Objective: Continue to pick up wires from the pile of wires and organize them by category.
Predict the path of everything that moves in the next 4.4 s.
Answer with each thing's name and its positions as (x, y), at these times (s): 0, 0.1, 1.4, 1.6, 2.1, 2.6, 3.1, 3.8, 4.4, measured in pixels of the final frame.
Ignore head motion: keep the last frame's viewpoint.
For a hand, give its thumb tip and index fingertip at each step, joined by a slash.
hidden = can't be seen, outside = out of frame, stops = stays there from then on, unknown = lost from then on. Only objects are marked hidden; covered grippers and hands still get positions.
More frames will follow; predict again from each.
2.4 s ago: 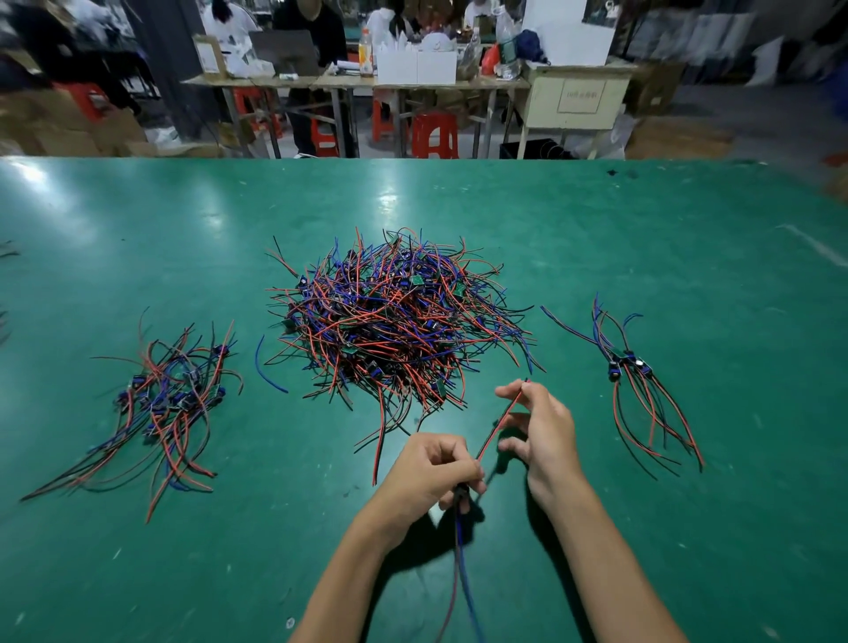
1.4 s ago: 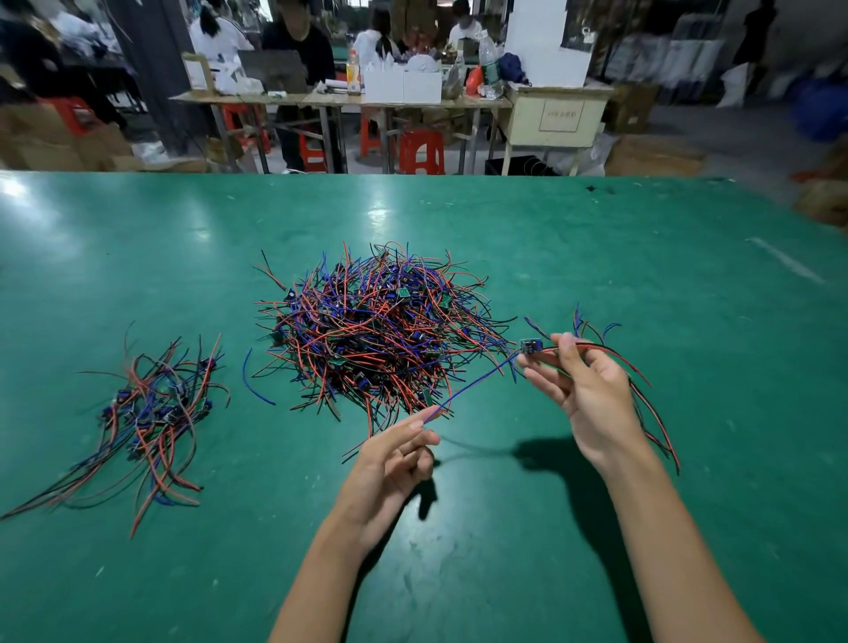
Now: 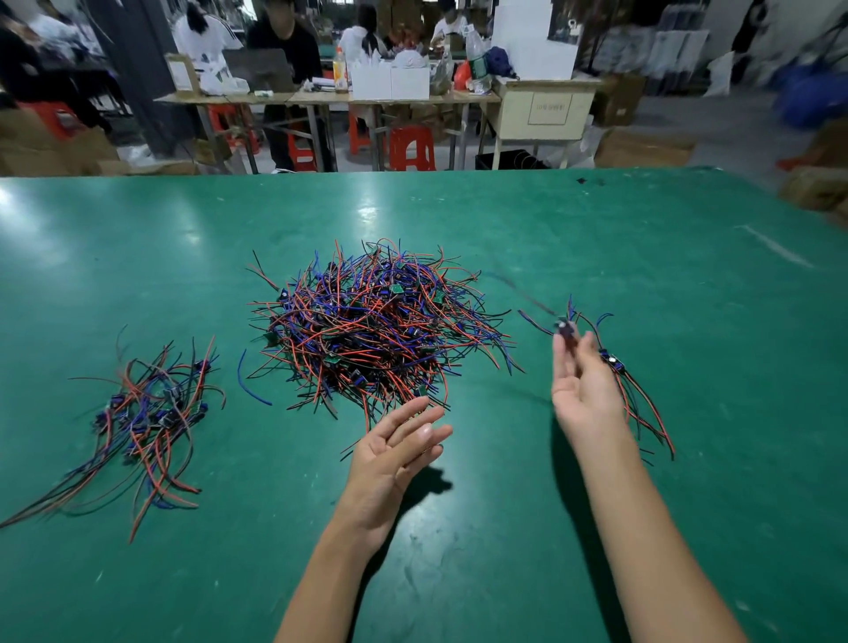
small circuit board with red, black and blue leads: (566, 329) (578, 336) (570, 370) stops
small circuit board with red and blue leads: hidden hidden (430, 474) (443, 489) (482, 420) (498, 418) (186, 349) hidden hidden
loose blue wire: hidden hidden (455, 414) (455, 414) (455, 414) (455, 414) (455, 414) (467, 434) (457, 438)
left hand: (431, 430)/(428, 402) (431, 429)/(428, 402) (425, 415)/(447, 416) (440, 430)/(454, 422) (469, 471)/(478, 461) (461, 458)/(469, 450) (221, 386)/(219, 374) (408, 439)/(428, 421) (431, 442)/(421, 437)
right hand: (580, 341)/(580, 333) (602, 353)/(589, 345) (426, 487)/(432, 481) (458, 437)/(453, 478) (483, 413)/(476, 407) (514, 402)/(497, 400) (506, 406)/(486, 400) (446, 439)/(447, 442) (516, 422)/(510, 407)

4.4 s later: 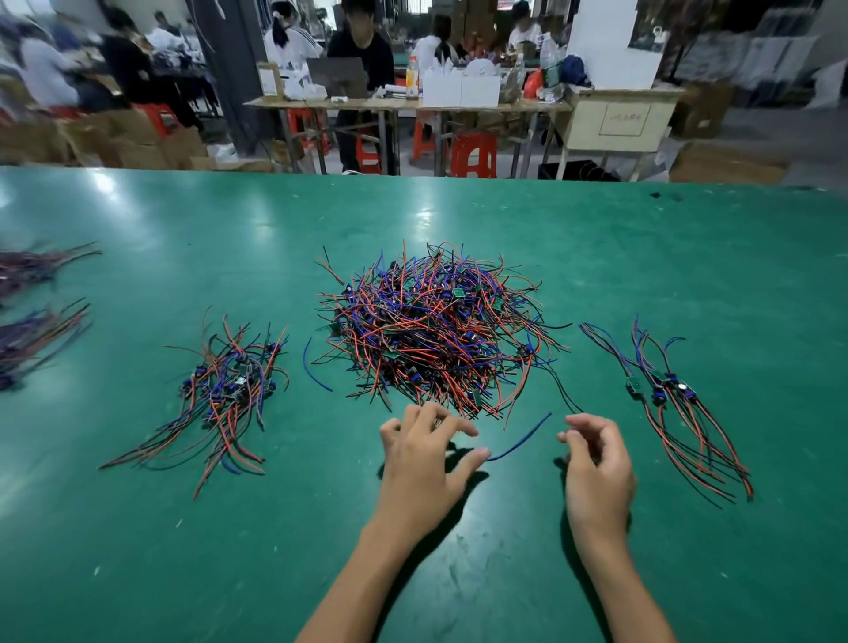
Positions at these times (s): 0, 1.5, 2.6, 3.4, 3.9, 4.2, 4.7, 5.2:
loose blue wire: (519, 443) (297, 371) stops
green circuit board with red and black leads: (526, 354) (545, 342) (523, 411) (531, 434) (246, 384) (260, 379) stops
small circuit board with red and black leads: hidden hidden hidden hidden hidden hidden (482, 423) (505, 427)
left hand: (483, 445)/(473, 440) (483, 402)/(487, 378) (522, 426)/(518, 407) (512, 444)/(520, 433) (271, 400)/(241, 379) (428, 404)/(430, 385) (469, 426)/(469, 389) (489, 431)/(491, 428)
right hand: (572, 437)/(567, 421) (587, 397)/(579, 390) (519, 460)/(537, 398) (549, 432)/(540, 414) (543, 433)/(535, 415) (501, 410)/(504, 406) (487, 419)/(484, 415) (505, 435)/(498, 413)

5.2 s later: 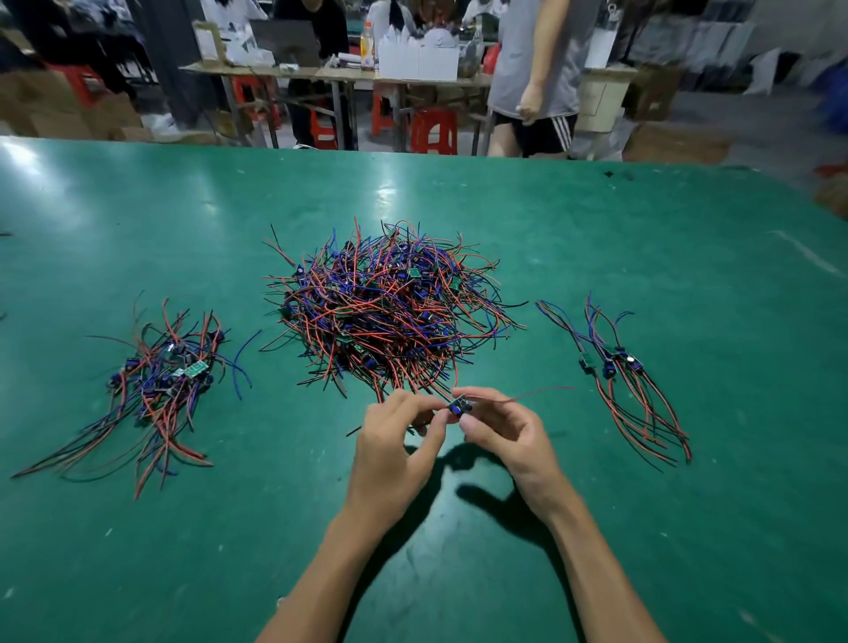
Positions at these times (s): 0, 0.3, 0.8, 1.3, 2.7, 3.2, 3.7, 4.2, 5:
small circuit board with red and black leads: (460, 407) (474, 405) (285, 313) hidden hidden hidden hidden hidden hidden
small green circuit board with thin leads: hidden hidden hidden hidden (457, 299) (497, 362) (492, 386) (533, 384) (423, 317)
green circuit board with long red lead: hidden hidden hidden hidden hidden (472, 380) (480, 401) (463, 393) (424, 402)
left hand: (444, 412)/(446, 409) (435, 414)/(447, 393) (278, 324)/(301, 324) (259, 352)/(221, 332) (464, 323)/(450, 285) (470, 365)/(470, 353) (472, 399)/(474, 389) (442, 397)/(443, 380) (418, 330)/(424, 326)
right hand: (460, 416)/(453, 394) (494, 386)/(466, 393) (482, 394)/(464, 382) (447, 419)/(439, 422) (471, 389)/(466, 377) (496, 371)/(488, 374) (495, 377)/(487, 366) (530, 383)/(535, 357) (502, 406)/(502, 356)

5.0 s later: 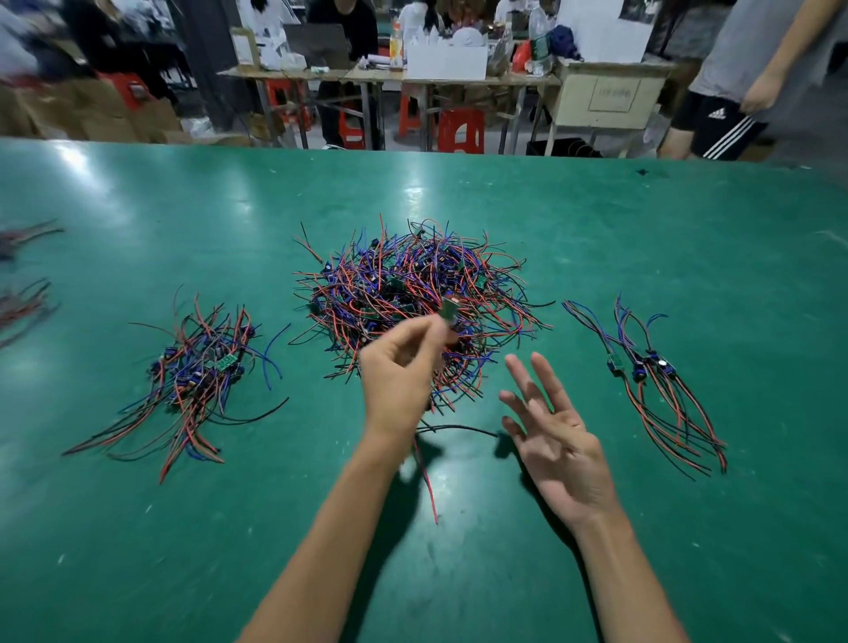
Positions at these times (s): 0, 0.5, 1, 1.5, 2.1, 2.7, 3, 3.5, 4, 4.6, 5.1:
small green circuit board with thin leads: (449, 312) (182, 378) (188, 385) (188, 385) (188, 385) (188, 385) hidden hidden hidden hidden hidden
green circuit board with long red lead: (448, 399) (423, 404) (427, 417) (414, 412) (404, 401) (367, 364) (187, 357) (188, 389) stops
loose blue wire: hidden hidden hidden hidden hidden hidden hidden hidden (539, 357) (545, 360) (404, 372)
small circuit board with red, black and blue leads: hidden hidden hidden hidden hidden hidden hidden (458, 362) (427, 409) (409, 388) (434, 398)
left hand: (443, 326)/(450, 322) (256, 379)/(213, 359) (443, 414)/(444, 394) (433, 403)/(438, 394) (422, 408)/(405, 390) (377, 361)/(375, 357) (202, 356)/(191, 343) (336, 386)/(354, 371) (457, 415)/(451, 410) (423, 401)/(406, 365) unknown
right hand: (527, 405)/(528, 354) (451, 436)/(450, 418) (522, 405)/(504, 390) (528, 396)/(475, 415) (475, 417)/(475, 416) (481, 412)/(469, 395) (456, 427)/(438, 429) (449, 360)/(452, 351) (517, 391)/(512, 403) (561, 383)/(563, 366) (286, 332)/(293, 318)

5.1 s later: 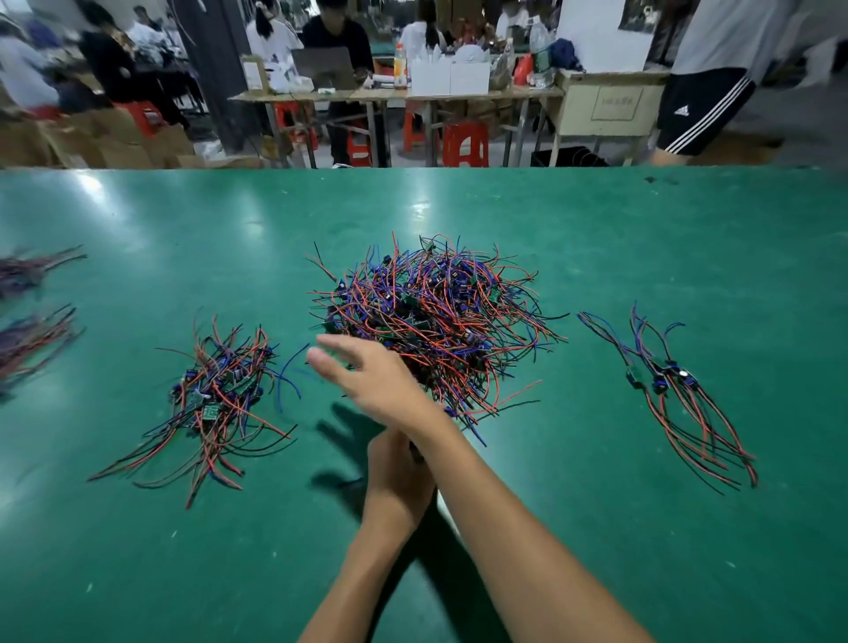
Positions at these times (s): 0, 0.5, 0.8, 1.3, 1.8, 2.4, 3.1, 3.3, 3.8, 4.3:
loose blue wire: (422, 390) (272, 407) stops
small circuit board with red, black and blue leads: (454, 416) (480, 425) (490, 430) (489, 423) (528, 407) (512, 432) (505, 439) stops
right hand: (307, 355)/(313, 340) (495, 482)/(477, 492) (497, 415)/(484, 410) (514, 415)/(505, 409) (549, 396)/(550, 383) (525, 413)/(524, 382) (524, 409)/(522, 396) (526, 412)/(526, 399) (529, 410)/(529, 386) (530, 402)/(526, 414)

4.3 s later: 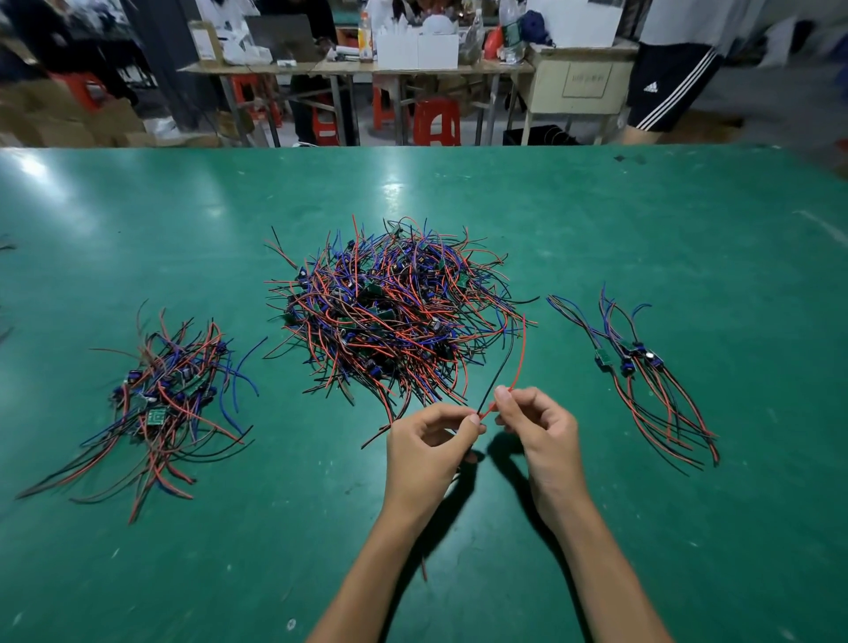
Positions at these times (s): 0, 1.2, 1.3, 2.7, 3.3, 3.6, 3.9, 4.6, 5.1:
small circuit board with red, black and blue leads: (470, 431) (478, 432) (481, 432) (475, 451) (473, 454) (459, 439) (431, 405) (473, 412) (479, 436)
left hand: (475, 420)/(480, 419) (485, 423)/(486, 430) (489, 425)/(489, 432) (490, 443)/(487, 456) (487, 448)/(486, 460) (472, 417)/(481, 421) (426, 389)/(434, 389) (463, 413)/(458, 410) (470, 415)/(487, 426)
right hand: (497, 393)/(493, 405) (497, 393)/(496, 418) (499, 393)/(497, 417) (523, 377)/(501, 378) (542, 373)/(532, 364) (534, 374)/(524, 360) (432, 444)/(443, 403) (491, 394)/(477, 408) (478, 408)/(476, 428)

